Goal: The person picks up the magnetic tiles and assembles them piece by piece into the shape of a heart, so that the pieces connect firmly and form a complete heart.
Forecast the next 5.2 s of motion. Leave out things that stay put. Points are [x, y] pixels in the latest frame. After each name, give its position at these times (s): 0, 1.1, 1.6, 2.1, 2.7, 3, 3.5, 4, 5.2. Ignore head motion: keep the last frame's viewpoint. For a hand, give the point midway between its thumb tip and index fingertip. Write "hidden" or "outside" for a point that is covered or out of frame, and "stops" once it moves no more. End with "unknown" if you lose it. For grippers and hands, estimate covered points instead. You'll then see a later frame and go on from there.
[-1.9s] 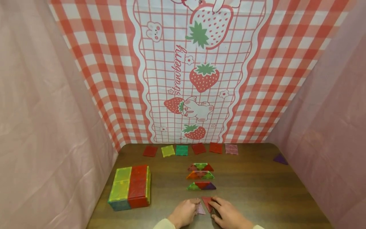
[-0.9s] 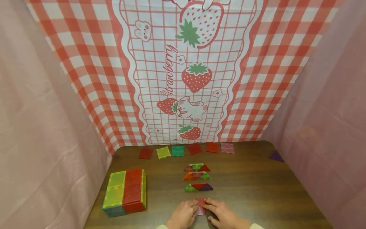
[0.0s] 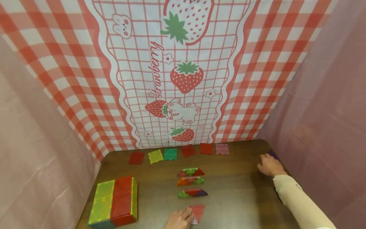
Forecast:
pink triangle tile: [193, 219] [191, 214] hidden hidden [192, 219] [190, 219] [188, 221] [187, 221] [187, 210]
purple triangle tile: [273, 155] [268, 158] [262, 166] [246, 184] [237, 192] [226, 204] [201, 220] [200, 220] [202, 209]
left hand: [198, 220] outside unknown
right hand: [262, 160] [264, 162] [258, 172] [243, 190] [241, 192] [230, 202] [206, 218] [203, 214] [206, 208]

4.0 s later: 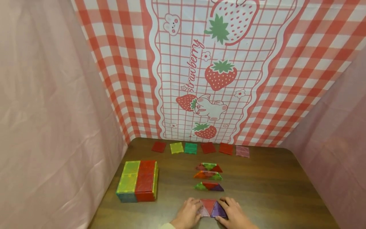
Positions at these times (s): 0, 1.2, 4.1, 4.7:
pink triangle tile: [204, 211] [204, 201] [201, 202] [201, 201]
purple triangle tile: [217, 211] [221, 202] stops
yellow square tile: [177, 148] [177, 148] [181, 165] [182, 170]
left hand: [206, 207] [206, 199] [183, 165] [183, 171]
right hand: [219, 208] [223, 202] stops

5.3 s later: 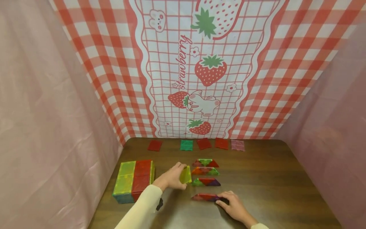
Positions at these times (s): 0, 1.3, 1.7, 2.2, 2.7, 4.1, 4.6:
pink triangle tile: [197, 198] [196, 205] [196, 204] [196, 204] [197, 204] [198, 206] [198, 207]
red triangle tile: [206, 197] [204, 204] [203, 203] [203, 203] [204, 203] stops
purple triangle tile: [214, 198] [213, 205] [212, 205] [212, 205] [214, 205] stops
yellow square tile: [186, 175] [189, 194] [189, 192] [188, 193] [190, 192] [191, 195] [191, 195]
left hand: [190, 175] [195, 194] [195, 192] [194, 192] [196, 192] stops
right hand: [218, 198] [226, 192] [221, 183] [220, 184] [217, 187] [238, 148] [239, 160]

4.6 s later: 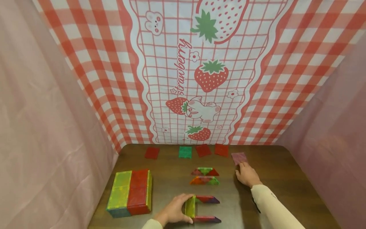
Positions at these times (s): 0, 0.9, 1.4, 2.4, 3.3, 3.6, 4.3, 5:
yellow square tile: [190, 207] [190, 205] [192, 205] [192, 204] [184, 205] [184, 206] [184, 205] [191, 209]
green, red and purple tile trapezoid: [206, 199] [205, 200] [207, 201] hidden [208, 199] [208, 199] [209, 198] [216, 205]
pink square tile: [239, 158] [244, 188] [229, 188] [205, 207] [197, 205] [197, 205] [198, 204] [205, 209]
red square tile: [222, 150] [222, 150] [222, 150] [222, 150] [222, 151] [222, 150] [229, 155] [243, 170]
right hand: [240, 167] [247, 188] [230, 189] [207, 207] [230, 155] [225, 155] [232, 162] [247, 171]

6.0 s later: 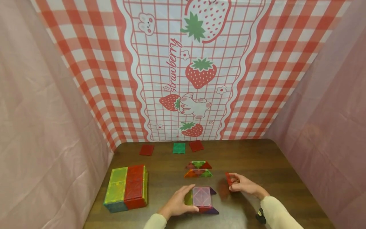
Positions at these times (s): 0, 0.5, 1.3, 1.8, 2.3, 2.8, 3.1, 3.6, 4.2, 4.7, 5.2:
pink triangle tile: hidden hidden hidden hidden hidden hidden hidden [208, 191] [207, 189] [212, 189] [234, 184]
red triangle tile: [204, 209] [204, 208] [207, 208] [208, 207] [207, 208] [205, 208] [210, 203] [218, 195] [215, 195] [221, 193] [244, 187]
purple triangle tile: [213, 211] [213, 211] [213, 210] [215, 209] hidden hidden hidden [224, 208] [218, 208] [224, 208] [245, 194]
red square tile: [229, 181] [219, 195] [217, 198] [219, 197] [219, 197] hidden hidden hidden hidden hidden hidden
yellow and red tile box: [126, 186] [126, 186] [126, 186] [126, 186] [126, 186] [127, 187] [130, 188] [160, 206] [184, 210] [198, 209] [227, 208]
left hand: [200, 195] [200, 195] [200, 196] [201, 195] [196, 196] [127, 167] [129, 172] [156, 189] [176, 197] [186, 200] [211, 205]
right hand: [231, 180] [222, 194] [217, 198] [218, 197] [214, 194] [203, 199] [206, 195] [220, 187] [219, 189] [223, 190] [248, 185]

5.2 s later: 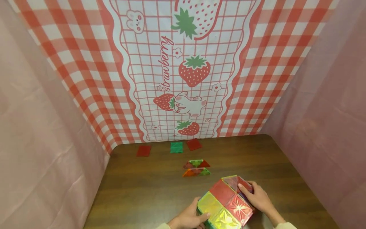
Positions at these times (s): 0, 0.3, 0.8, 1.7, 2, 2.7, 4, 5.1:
pink triangle tile: [232, 182] [244, 171] [255, 161] [257, 159] stops
red triangle tile: [242, 185] [254, 174] [265, 163] [268, 161] stops
purple triangle tile: [243, 192] [254, 183] [273, 170] stops
yellow and red tile box: [225, 206] [241, 196] [252, 187] [259, 183] stops
orange, pink and green tile trapezoid: [197, 172] [197, 172] [197, 172] [197, 172] [196, 172] [195, 173] [199, 185] [199, 183]
red square tile: [144, 151] [144, 151] [144, 151] [144, 151] [144, 151] [144, 151] [143, 152] [156, 180]
left hand: [209, 205] [227, 195] [240, 181] [216, 188] [201, 191] [173, 184] [153, 160] [169, 187]
right hand: [246, 183] [251, 175] [258, 168] [235, 165] [209, 168] [204, 172] [208, 182] [208, 181]

